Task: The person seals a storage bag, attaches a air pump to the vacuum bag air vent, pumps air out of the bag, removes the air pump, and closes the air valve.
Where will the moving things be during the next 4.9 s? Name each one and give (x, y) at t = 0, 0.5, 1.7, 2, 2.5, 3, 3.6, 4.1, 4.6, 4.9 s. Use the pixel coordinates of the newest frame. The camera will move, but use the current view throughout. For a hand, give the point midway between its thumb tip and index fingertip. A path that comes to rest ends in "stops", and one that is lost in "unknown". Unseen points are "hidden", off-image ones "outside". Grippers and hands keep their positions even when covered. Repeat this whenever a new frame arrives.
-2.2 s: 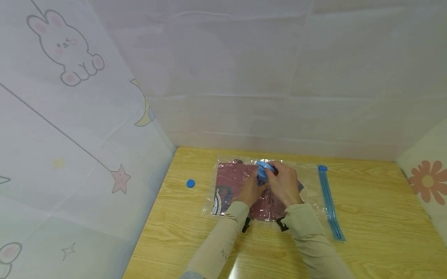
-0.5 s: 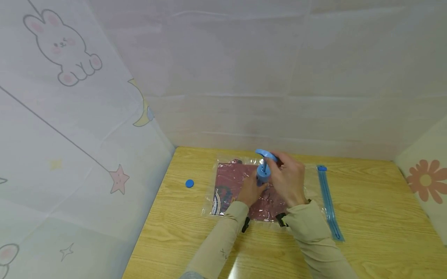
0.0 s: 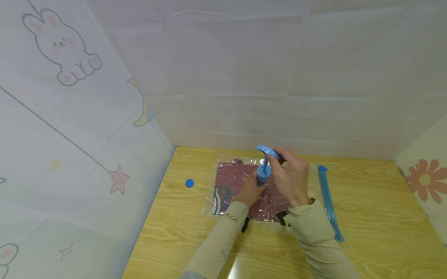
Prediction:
right hand: (274, 153) (275, 151) (275, 150) (274, 152) (271, 160) (271, 164) (271, 166) (270, 169) stops

